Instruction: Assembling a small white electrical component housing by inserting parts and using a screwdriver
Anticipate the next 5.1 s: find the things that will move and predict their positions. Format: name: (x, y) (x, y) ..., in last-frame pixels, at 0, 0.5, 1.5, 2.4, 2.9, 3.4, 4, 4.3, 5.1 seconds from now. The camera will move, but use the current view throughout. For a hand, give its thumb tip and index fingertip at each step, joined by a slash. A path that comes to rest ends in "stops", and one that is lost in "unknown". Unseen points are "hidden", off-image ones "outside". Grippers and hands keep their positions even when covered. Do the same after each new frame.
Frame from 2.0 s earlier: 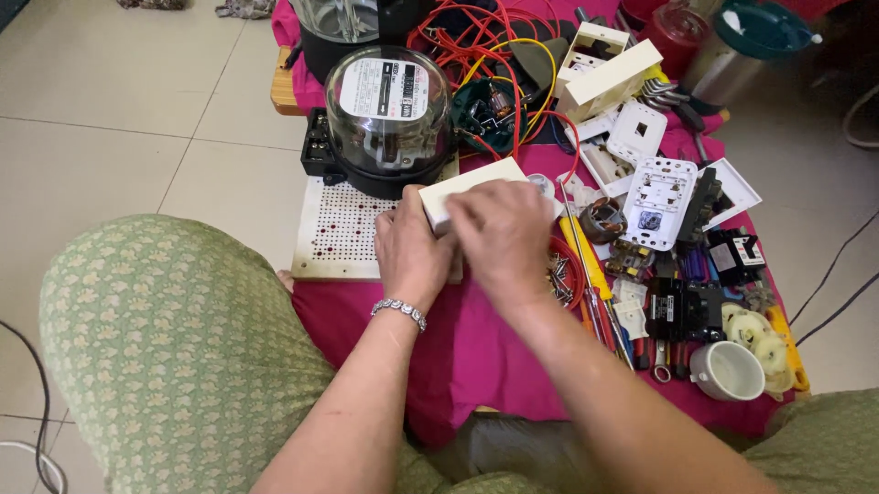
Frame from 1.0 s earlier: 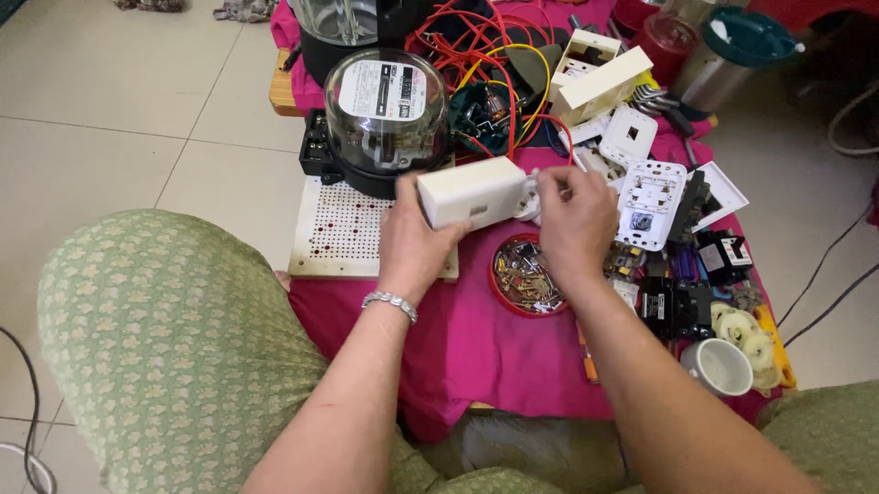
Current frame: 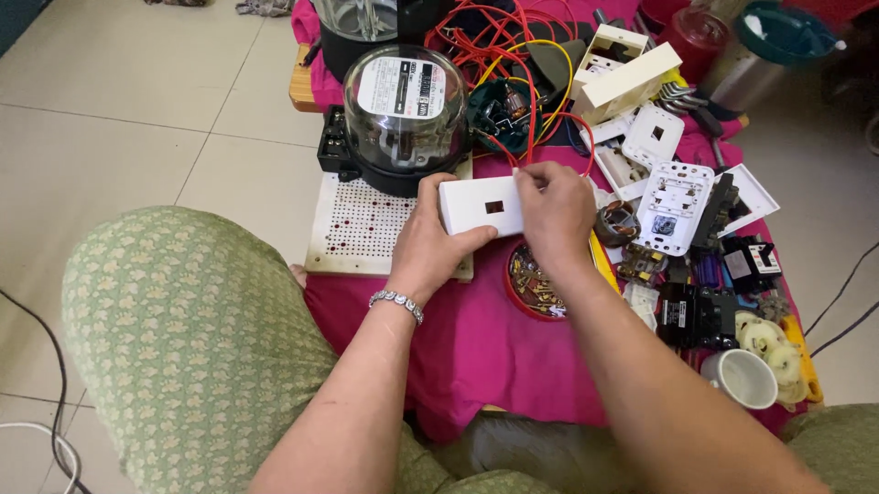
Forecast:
right hand: (520, 179)/(525, 178) (463, 218)/(459, 212) (520, 193)/(522, 193) (529, 204)/(524, 205) (528, 206)/(523, 208) (530, 224)/(527, 219) (519, 214)/(520, 215) (494, 217)/(497, 211) (502, 176)/(510, 175)

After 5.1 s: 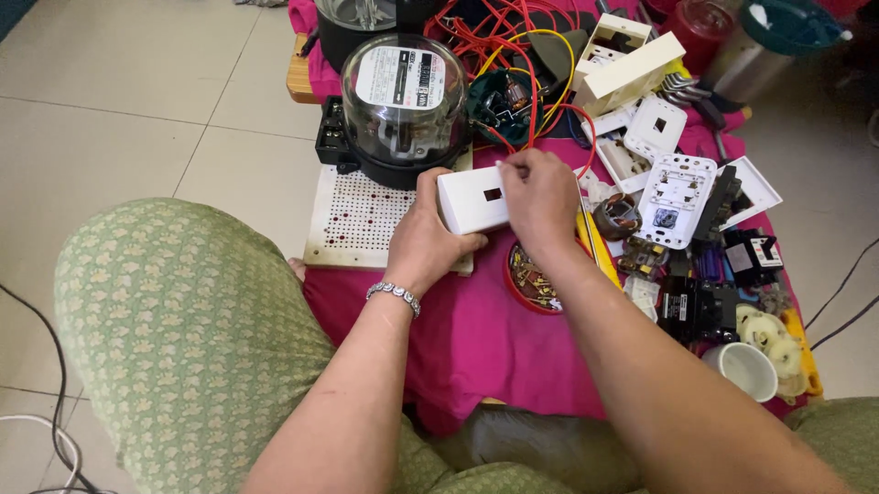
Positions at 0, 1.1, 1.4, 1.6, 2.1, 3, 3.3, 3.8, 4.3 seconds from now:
white plastic switch box: (478, 200) (465, 203) (479, 193) (482, 196) (481, 194) (497, 203) (456, 211) (444, 216) (444, 218)
left hand: (484, 242)/(449, 177) (488, 241)/(453, 180) (484, 238)/(450, 178) (485, 234)/(450, 176) (482, 235)/(448, 179) (506, 237)/(460, 169) (442, 260)/(403, 176) (467, 260)/(440, 187) (474, 256)/(447, 187)
right hand: (502, 170)/(509, 169) (466, 188)/(464, 180) (471, 215)/(470, 211) (474, 224)/(476, 220) (462, 227)/(460, 221) (563, 202)/(562, 198) (518, 218)/(516, 213) (475, 238)/(473, 232) (479, 202)/(482, 200)

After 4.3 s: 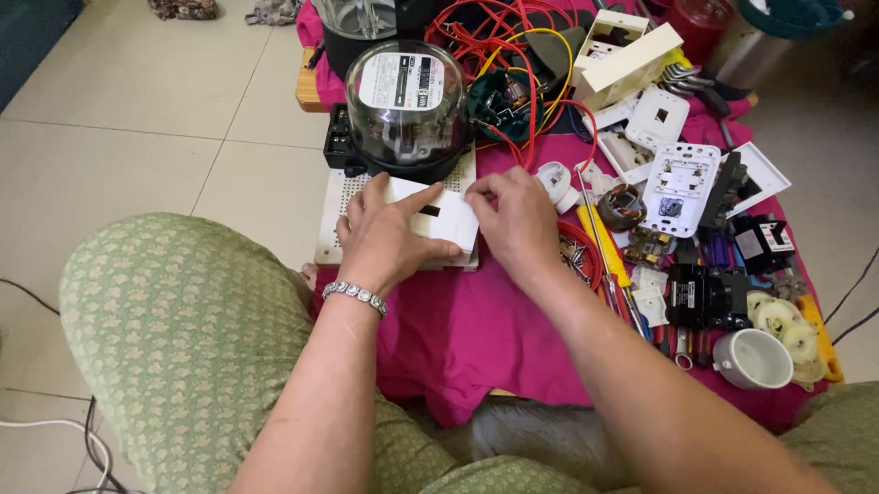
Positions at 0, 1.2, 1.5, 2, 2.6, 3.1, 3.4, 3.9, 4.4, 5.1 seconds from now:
white plastic switch box: (435, 217) (440, 218) (483, 195) (493, 202) (487, 201) (492, 198) (491, 191) stops
small white cotton wad: hidden (484, 197) (522, 177) (480, 166) (475, 168) (480, 160) hidden hidden hidden hidden
left hand: (465, 253)/(438, 187) (469, 268)/(460, 189) (504, 246)/(479, 150) (516, 252)/(484, 156) (507, 244)/(484, 157) (504, 244)/(482, 158) (505, 240)/(481, 155) (507, 245)/(483, 156) (507, 244)/(485, 156) (495, 237)/(479, 151)
right hand: (471, 200)/(473, 198) (486, 200)/(484, 201) (525, 174)/(523, 176) (490, 172)/(491, 163) (486, 176)/(488, 168) (490, 160)/(492, 157) (495, 220)/(497, 217) (511, 184)/(520, 177) (513, 164)/(516, 160) (493, 228)/(494, 217)

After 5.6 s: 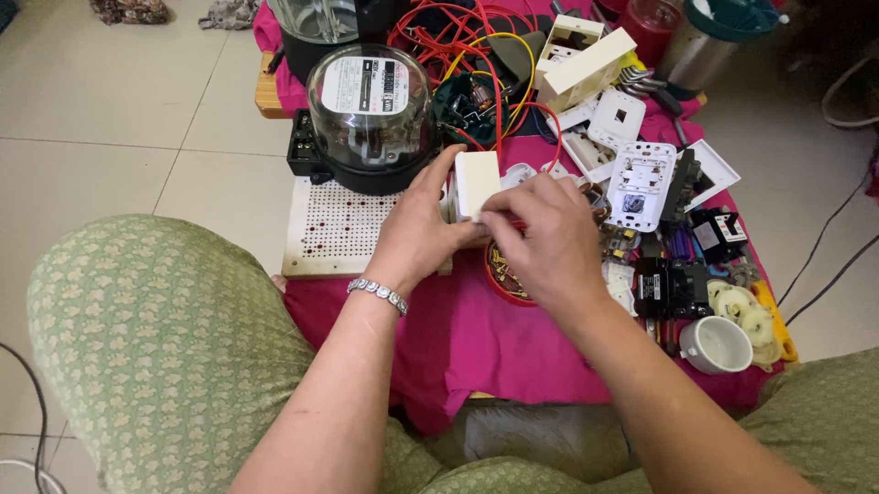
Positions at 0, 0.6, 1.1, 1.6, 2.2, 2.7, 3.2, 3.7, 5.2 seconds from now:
white plastic switch box: (477, 185) (485, 196) (462, 201) (455, 199) (467, 198) (474, 199) (470, 199) (457, 204) (471, 182)
left hand: (491, 231)/(462, 148) (510, 251)/(484, 145) (461, 234)/(466, 179) (474, 227)/(462, 177) (478, 229)/(465, 178) (477, 228)/(464, 177) (477, 212)/(448, 156) (423, 157)/(432, 174) (419, 151)/(428, 165)
right hand: (485, 217)/(487, 211) (495, 194)/(495, 187) (473, 195)/(472, 187) (459, 186)/(464, 182) (484, 180)/(486, 175) (507, 196)/(506, 196) (494, 193)/(493, 191) (457, 182)/(458, 173) (456, 204)/(458, 205)

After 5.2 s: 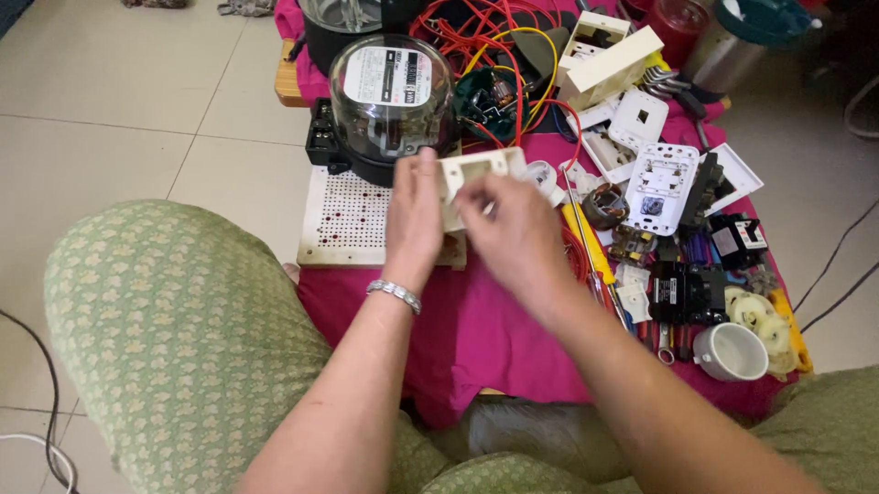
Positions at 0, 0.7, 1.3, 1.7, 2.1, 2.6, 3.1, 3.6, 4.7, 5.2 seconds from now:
white plastic switch box: (478, 181) (495, 212) (463, 181) (472, 188) (465, 181) (458, 180) (460, 176) (464, 175) (465, 167) (473, 161)
small white cotton wad: hidden (516, 162) (519, 161) (521, 161) (524, 161) (499, 187) (475, 214) hidden (471, 215) (485, 213)
left hand: (426, 149)/(435, 163) (488, 185)/(467, 180) (444, 157)/(426, 158) (457, 161)/(440, 159) (434, 158)/(426, 171) (432, 160)/(417, 170) (429, 156)/(414, 163) (432, 155)/(417, 165) (419, 151)/(414, 162) (425, 155)/(425, 155)
right hand: (462, 203)/(464, 204) (523, 172)/(526, 167) (511, 196)/(512, 190) (515, 189)/(514, 186) (525, 180)/(527, 178) (507, 195)/(509, 192) (484, 208)/(480, 210) (460, 228)/(460, 224) (473, 211)/(476, 208) (489, 209)/(493, 203)

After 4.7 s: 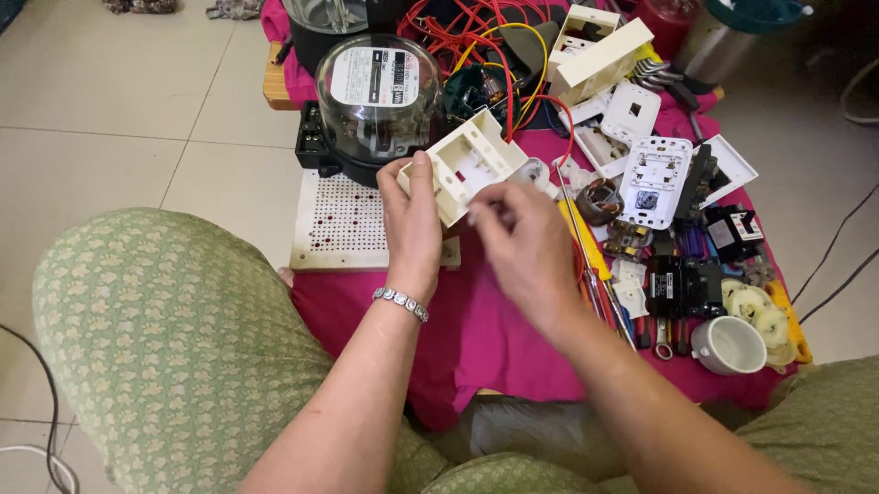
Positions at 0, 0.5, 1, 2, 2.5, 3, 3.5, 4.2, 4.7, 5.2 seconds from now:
white plastic switch box: (464, 167) (473, 162) (485, 182) (465, 224) (469, 227) (481, 201) (460, 200) (458, 200) (464, 204) (463, 210)
small white cotton wad: (471, 215) (485, 214) hidden hidden hidden (492, 153) (455, 164) (450, 173) (455, 176) (453, 193)
left hand: (418, 152)/(413, 163) (424, 156)/(424, 155) (405, 154)/(449, 162) (424, 160)/(470, 176) (435, 148)/(473, 169) (462, 173)/(458, 172) (500, 217)/(473, 181) (507, 220)/(470, 173) (508, 232)/(476, 181) (502, 225)/(477, 183)
right hand: (473, 212)/(476, 208) (489, 209)/(492, 204) (466, 223)/(466, 214) (457, 190)/(459, 179) (461, 189)/(464, 179) (505, 165)/(502, 157) (469, 177)/(466, 167) (463, 185)/(458, 171) (472, 188)/(465, 179) (469, 200)/(460, 189)

